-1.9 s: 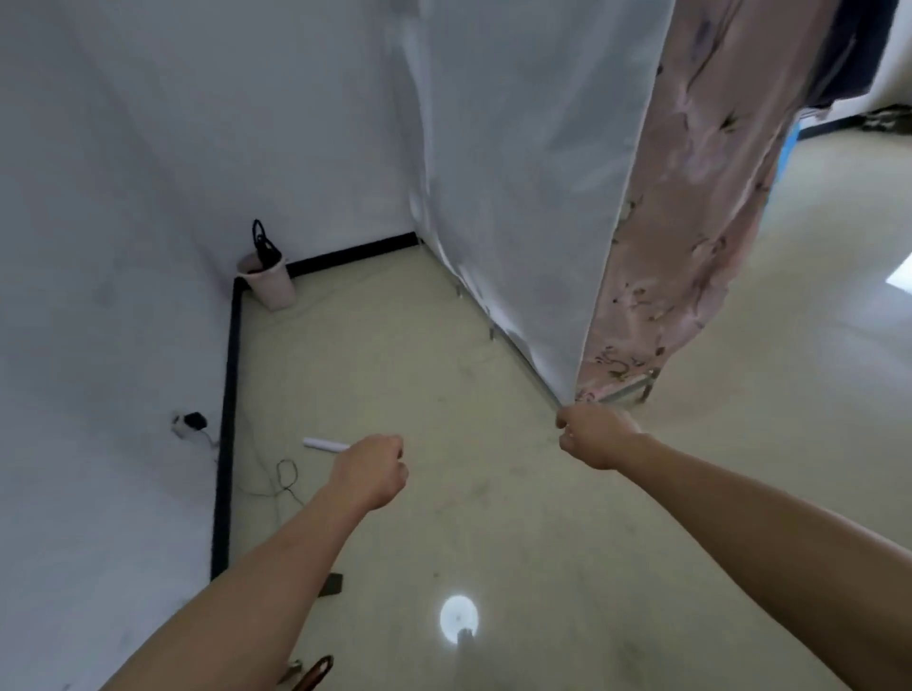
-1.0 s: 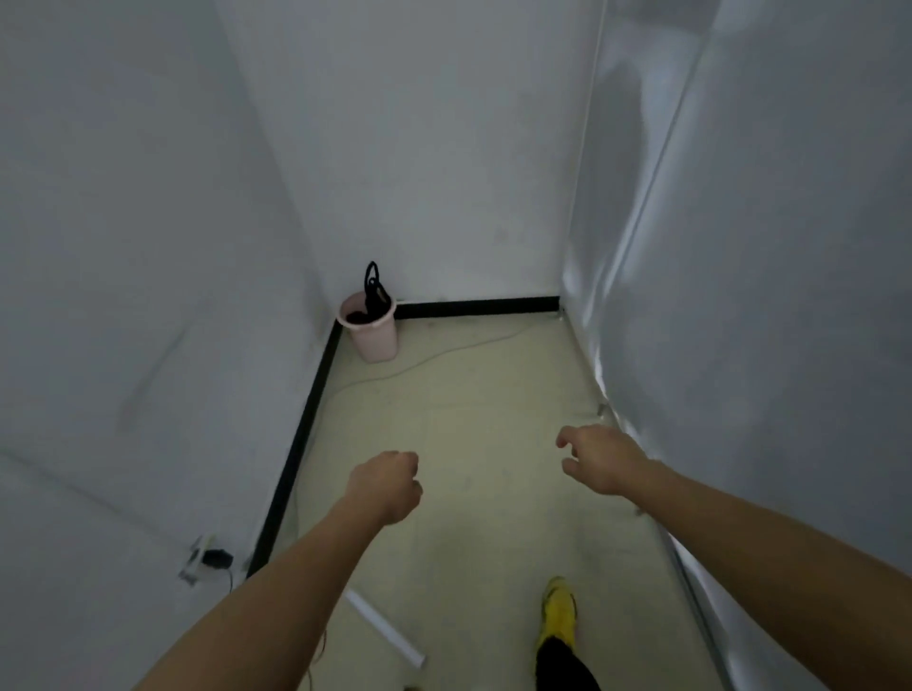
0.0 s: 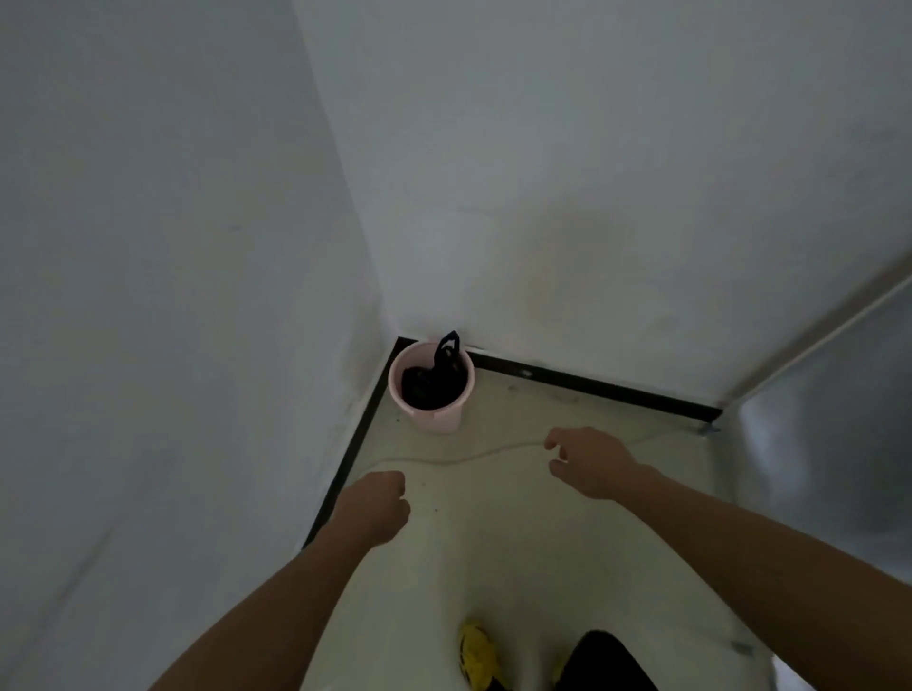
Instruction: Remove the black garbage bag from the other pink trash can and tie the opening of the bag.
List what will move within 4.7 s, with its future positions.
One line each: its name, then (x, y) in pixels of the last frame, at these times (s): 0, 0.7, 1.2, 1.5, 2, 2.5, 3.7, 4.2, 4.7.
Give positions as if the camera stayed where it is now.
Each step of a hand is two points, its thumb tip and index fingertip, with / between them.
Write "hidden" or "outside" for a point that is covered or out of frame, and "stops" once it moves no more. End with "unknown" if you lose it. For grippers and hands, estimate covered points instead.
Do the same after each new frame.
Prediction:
black garbage bag: (435, 380) (435, 380) (439, 379) (435, 369) (438, 338) (514, 352) (512, 402) (509, 395) (513, 391)
left hand: (404, 494)/(397, 488) (420, 389)/(419, 389) (437, 384)/(430, 384) (422, 361)/(423, 356) (415, 315)/(417, 316) (495, 317)/(498, 323) (510, 376)/(503, 353) (496, 364)/(499, 357) (501, 366)/(500, 357)
right hand: (549, 459)/(547, 444) (482, 364)/(483, 360) (450, 351)/(448, 342) (448, 332)/(455, 343) (465, 285)/(459, 287) (543, 299)/(543, 296) (533, 391)/(551, 365) (558, 363)/(552, 365) (547, 355)/(545, 357)

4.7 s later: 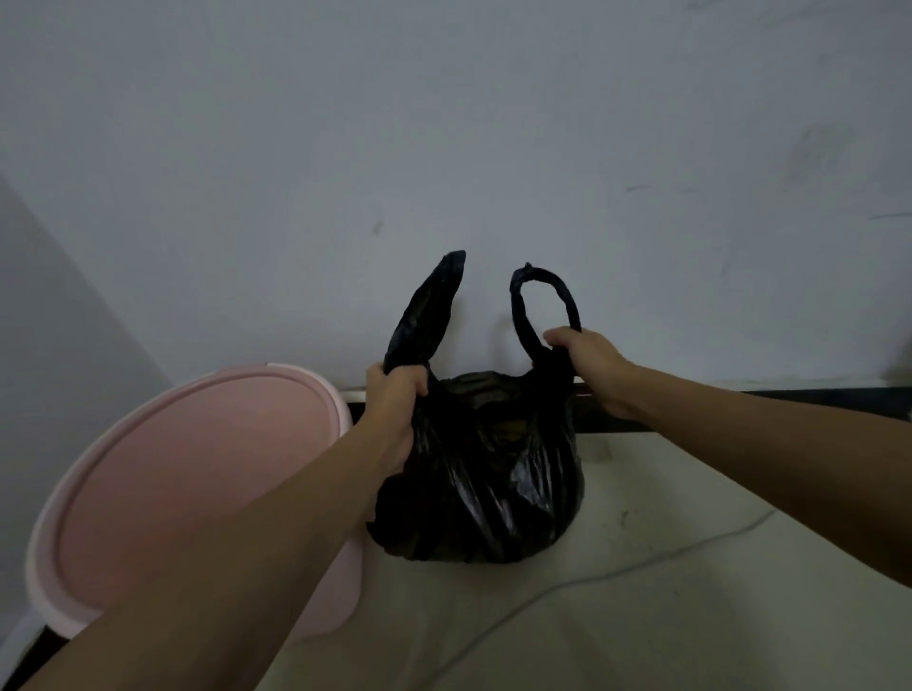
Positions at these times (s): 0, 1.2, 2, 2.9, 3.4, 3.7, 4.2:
black garbage bag: (482, 463) (476, 526) (479, 519) (487, 493) (492, 506) (518, 525) (514, 562)
left hand: (429, 391)/(419, 371) (453, 420)/(448, 440) (446, 424)/(447, 435) (429, 381)/(435, 385) (458, 408)/(443, 425) (471, 461)/(452, 463) (477, 514)/(470, 511)
right hand: (547, 336)/(539, 345) (516, 416)/(517, 417) (494, 409)/(511, 405) (521, 343)/(511, 369) (619, 357)/(630, 379) (627, 359)/(630, 374) (525, 458)/(548, 484)

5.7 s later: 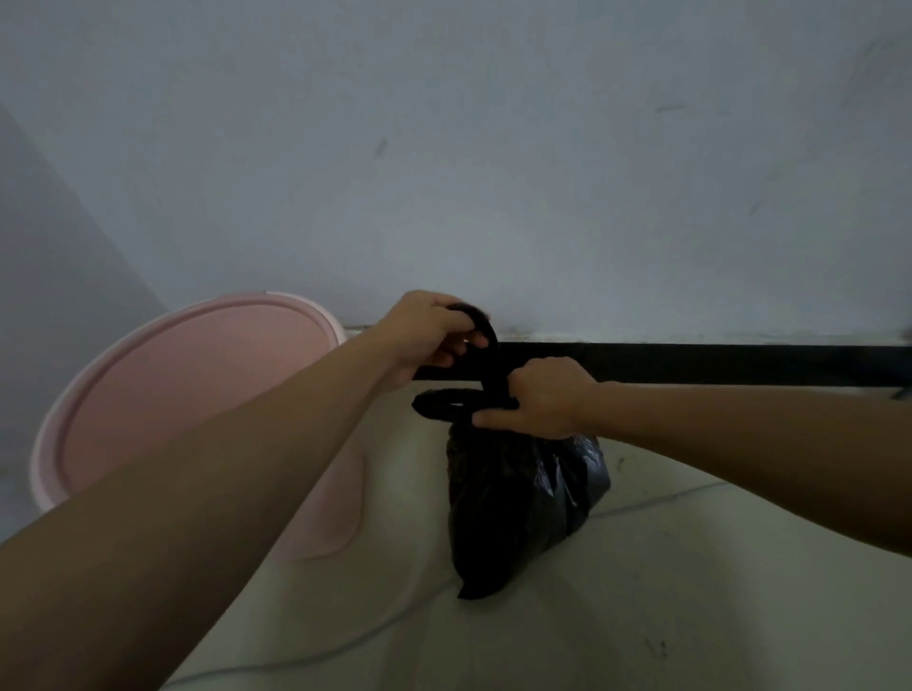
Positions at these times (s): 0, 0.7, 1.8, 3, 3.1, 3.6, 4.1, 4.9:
black garbage bag: (516, 492) (500, 468) (494, 464) (481, 511) (486, 505) (507, 508) (509, 498) (505, 372)
left hand: (469, 324)/(484, 321) (455, 338)/(454, 342) (500, 404)/(499, 408) (487, 416)/(485, 423) (494, 410)/(484, 415) (491, 419)/(479, 425) (466, 423)/(469, 409) (352, 524)/(357, 518)
right hand: (475, 419)/(524, 415) (537, 379)/(532, 390) (538, 354)/(536, 348) (567, 359)/(568, 367) (575, 348)/(577, 356) (597, 337)/(603, 344) (572, 328)/(588, 344) (582, 357)/(613, 377)

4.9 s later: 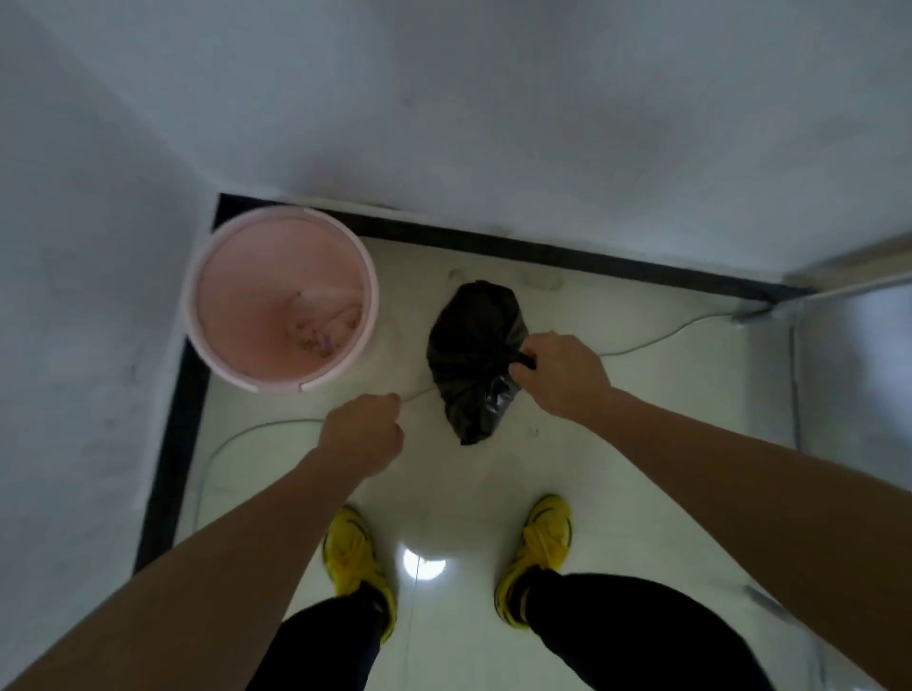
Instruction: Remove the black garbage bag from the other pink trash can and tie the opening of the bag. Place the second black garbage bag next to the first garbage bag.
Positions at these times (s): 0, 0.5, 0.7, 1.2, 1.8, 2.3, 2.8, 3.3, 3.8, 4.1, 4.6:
black garbage bag: (475, 356) outside outside hidden hidden hidden hidden hidden hidden hidden hidden
left hand: (393, 418)/(392, 409) outside/(176, 683) unknown
right hand: (515, 359)/(528, 369) (639, 549)/(659, 537) outside unknown

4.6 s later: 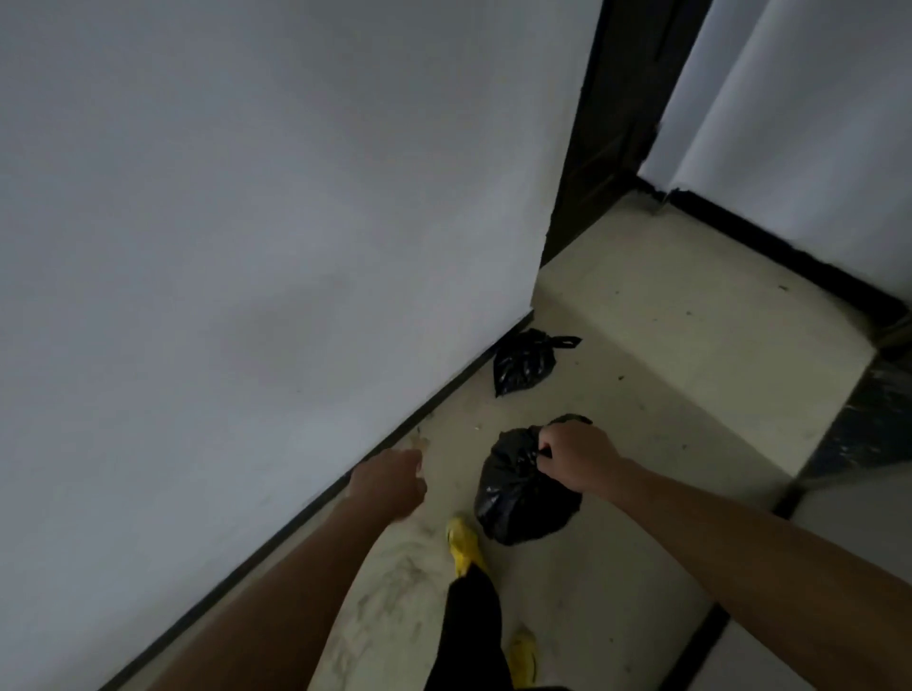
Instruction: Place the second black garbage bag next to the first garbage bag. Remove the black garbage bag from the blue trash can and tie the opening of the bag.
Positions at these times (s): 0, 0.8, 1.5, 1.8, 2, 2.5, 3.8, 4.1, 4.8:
black garbage bag: (524, 484) (480, 371) (488, 375) (488, 375) hidden hidden hidden hidden hidden
left hand: (423, 475)/(418, 470) (444, 389)/(441, 390) (453, 391)/(449, 393) (443, 447)/(435, 449) (375, 582)/(368, 583) outside unknown
right hand: (536, 455)/(546, 453) (497, 374)/(493, 371) (503, 365)/(499, 365) (485, 390)/(476, 392) (418, 450)/(408, 458) outside unknown

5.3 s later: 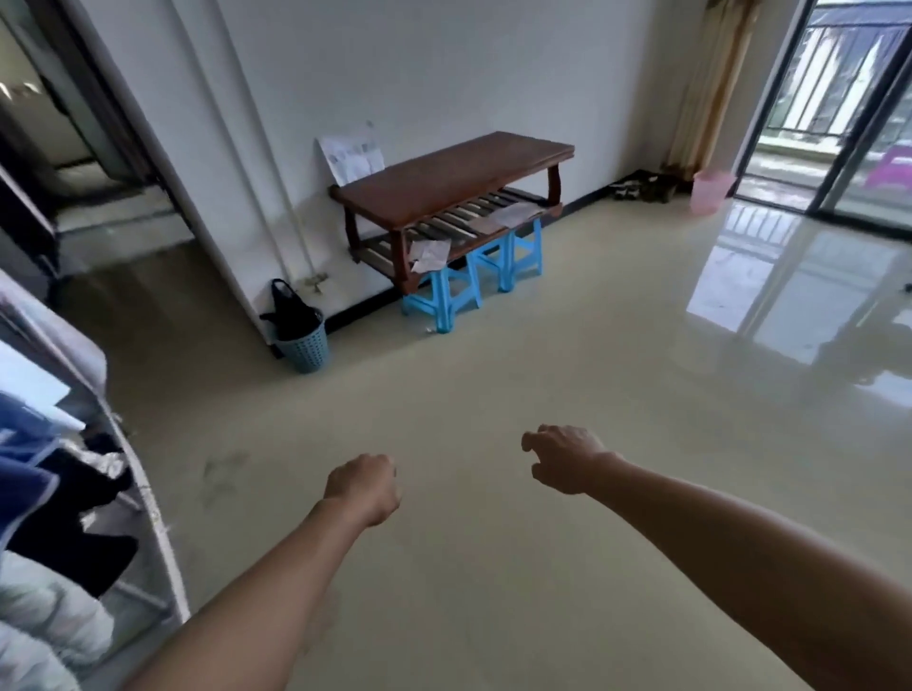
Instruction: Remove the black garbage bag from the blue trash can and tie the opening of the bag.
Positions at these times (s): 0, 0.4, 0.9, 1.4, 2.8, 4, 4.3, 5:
black garbage bag: (294, 316) (294, 316) (294, 316) (294, 316) (287, 328) (266, 276) (290, 291) (351, 350)
left hand: (391, 478)/(390, 477) (323, 387)/(319, 393) (287, 272)/(285, 277) (261, 249)/(261, 254) (262, 322)/(260, 325) (232, 255)/(229, 262) (261, 263)/(255, 267) (319, 324)/(320, 319)
right hand: (536, 461)/(522, 442) (427, 337)/(418, 331) (357, 256)/(353, 255) (315, 230)/(313, 233) (285, 308)/(288, 307) (298, 249)/(291, 252) (320, 256)/(320, 260) (370, 318)/(369, 319)

